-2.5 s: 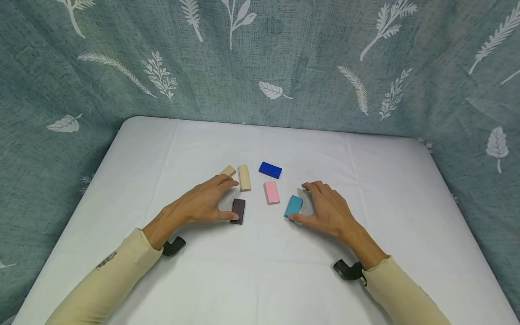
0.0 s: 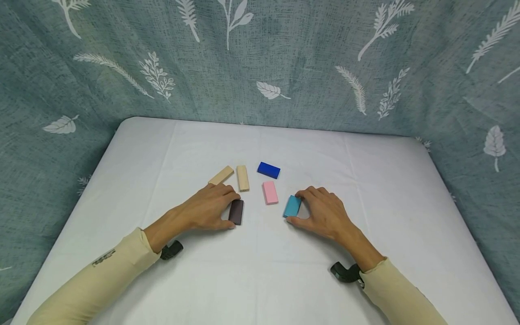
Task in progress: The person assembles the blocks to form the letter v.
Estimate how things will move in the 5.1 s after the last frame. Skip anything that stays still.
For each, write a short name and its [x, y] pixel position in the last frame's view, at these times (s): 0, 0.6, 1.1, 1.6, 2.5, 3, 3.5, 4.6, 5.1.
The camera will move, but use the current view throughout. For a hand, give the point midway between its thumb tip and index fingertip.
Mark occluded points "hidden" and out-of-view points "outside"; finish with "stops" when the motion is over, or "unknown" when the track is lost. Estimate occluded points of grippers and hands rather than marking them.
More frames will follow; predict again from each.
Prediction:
dark brown block: [236, 212] [238, 213] [241, 217] [246, 224] [246, 230] stops
left hand: [243, 210] [245, 211] [248, 216] [251, 223] [251, 230] stops

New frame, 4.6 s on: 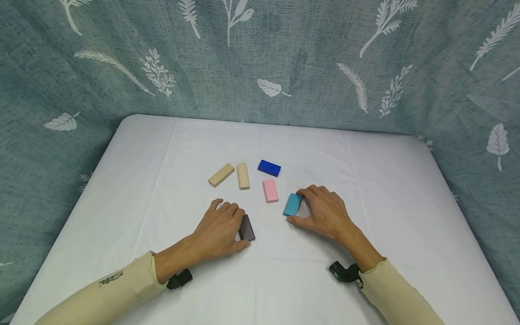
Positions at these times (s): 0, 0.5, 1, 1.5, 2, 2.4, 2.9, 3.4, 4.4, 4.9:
light blue block: [292, 205] [292, 205] [292, 205] [291, 206] [288, 211] [283, 218] [276, 223] [270, 226] stops
right hand: [298, 204] [298, 204] [298, 204] [298, 205] [294, 210] [289, 216] [282, 221] [277, 225] stops

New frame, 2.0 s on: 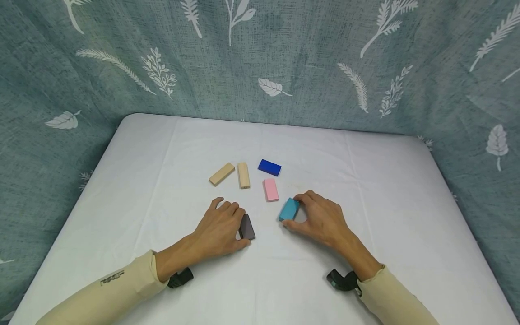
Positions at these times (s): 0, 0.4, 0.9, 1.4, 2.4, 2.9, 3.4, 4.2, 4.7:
light blue block: [288, 210] [283, 217] [277, 222] [271, 225] stops
right hand: [295, 209] [289, 216] [282, 221] [277, 224] [275, 226] stops

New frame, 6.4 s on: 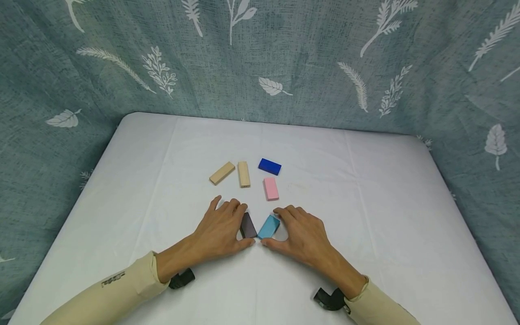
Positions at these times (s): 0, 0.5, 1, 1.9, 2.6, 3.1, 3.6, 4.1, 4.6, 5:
left hand: [256, 222] [256, 221] [259, 219] [262, 226] [266, 236] [270, 241] [274, 248] unknown
right hand: [275, 224] [275, 220] [277, 215] [283, 205] [289, 197] [291, 193] [292, 191] unknown

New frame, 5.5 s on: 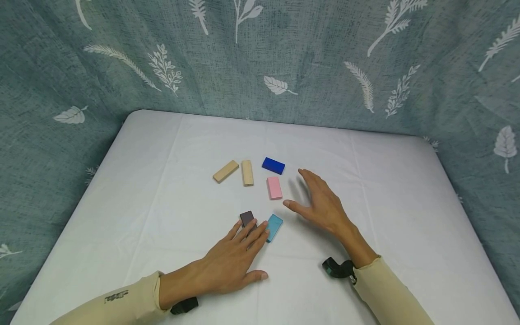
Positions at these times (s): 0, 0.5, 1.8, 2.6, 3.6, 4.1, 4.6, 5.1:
right hand: [297, 185] [297, 182] [293, 173] [291, 169] [281, 184] stops

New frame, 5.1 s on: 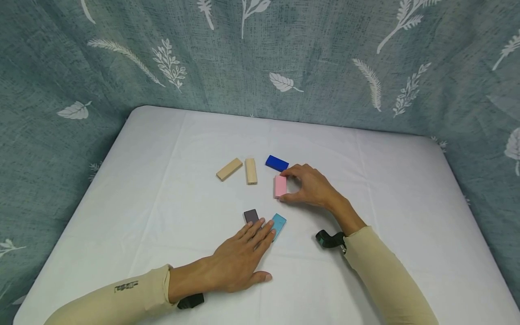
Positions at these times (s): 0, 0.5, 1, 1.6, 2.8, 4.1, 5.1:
pink block: [280, 187] [285, 185] [290, 185] [292, 190] [291, 203] [288, 205] [288, 206]
right hand: [286, 187] [290, 184] [295, 185] [296, 191] [296, 202] [293, 204] [293, 205]

